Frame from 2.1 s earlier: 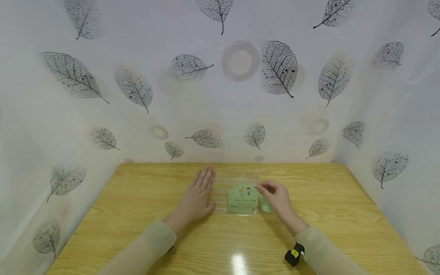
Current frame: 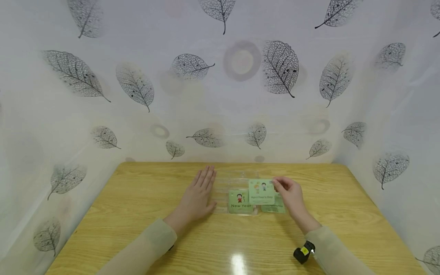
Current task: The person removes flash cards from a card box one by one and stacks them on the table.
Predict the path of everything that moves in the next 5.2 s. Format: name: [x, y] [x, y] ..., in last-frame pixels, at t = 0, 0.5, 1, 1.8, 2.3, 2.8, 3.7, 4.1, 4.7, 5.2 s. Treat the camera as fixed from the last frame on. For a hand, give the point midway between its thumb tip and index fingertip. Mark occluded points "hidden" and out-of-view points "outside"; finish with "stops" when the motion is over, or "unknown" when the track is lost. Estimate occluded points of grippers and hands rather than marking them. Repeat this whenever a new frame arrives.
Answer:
green April Fool's Day flash card: [262, 192] [266, 192] [271, 193] [275, 195] [275, 197] [276, 198] [276, 200] [273, 203] stops
right hand: [273, 180] [276, 181] [281, 182] [287, 186] [285, 188] [284, 189] [283, 190] [286, 189] [284, 184] [278, 182]

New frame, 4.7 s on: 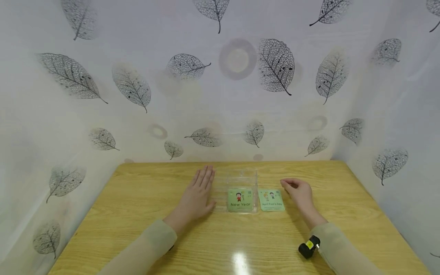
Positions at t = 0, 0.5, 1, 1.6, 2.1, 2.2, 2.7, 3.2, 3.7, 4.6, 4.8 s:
right hand: [282, 182] [277, 180] [272, 181] [265, 183] [259, 188] [258, 188] [255, 190] stops

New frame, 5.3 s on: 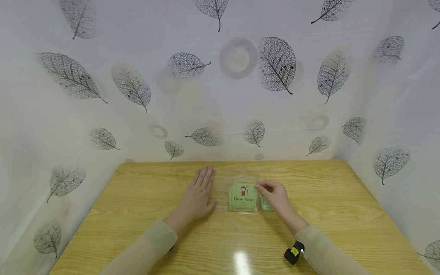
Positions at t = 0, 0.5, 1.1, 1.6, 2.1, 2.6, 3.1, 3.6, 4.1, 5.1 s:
green New Year flash card: [244, 195] [245, 193] [249, 191] [252, 189] [256, 189] [261, 190] [265, 190] [269, 190] [273, 191] [272, 197]
right hand: [256, 187] [258, 185] [261, 182] [266, 181] [269, 180] [273, 180] [277, 180] [280, 180] [284, 181] [282, 188]

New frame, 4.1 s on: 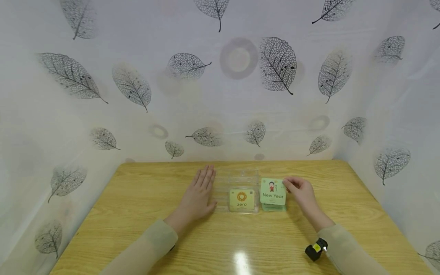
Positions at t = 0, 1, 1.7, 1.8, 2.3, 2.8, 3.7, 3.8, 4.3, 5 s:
green New Year flash card: [273, 191] [273, 198] [273, 199] [273, 198] [273, 199] [273, 201] stops
right hand: [284, 181] [282, 188] [281, 189] [281, 189] [281, 189] [282, 188] [281, 187] [281, 187] [280, 187] [273, 186]

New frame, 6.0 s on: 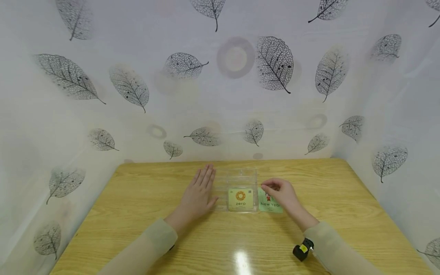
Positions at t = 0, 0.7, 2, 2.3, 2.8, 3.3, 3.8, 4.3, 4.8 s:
right hand: [262, 187] [257, 189] [253, 191] stops

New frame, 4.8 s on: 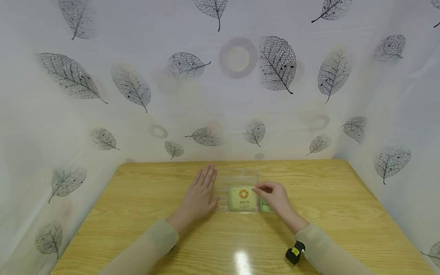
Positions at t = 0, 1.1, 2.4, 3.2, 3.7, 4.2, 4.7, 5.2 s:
yellow zero flash card: [244, 198] [246, 195] [252, 191] [259, 192] [265, 191] [269, 191] [273, 192] [275, 194]
right hand: [254, 190] [257, 186] [262, 182] [270, 182] [275, 181] [280, 182] [284, 182] [286, 185]

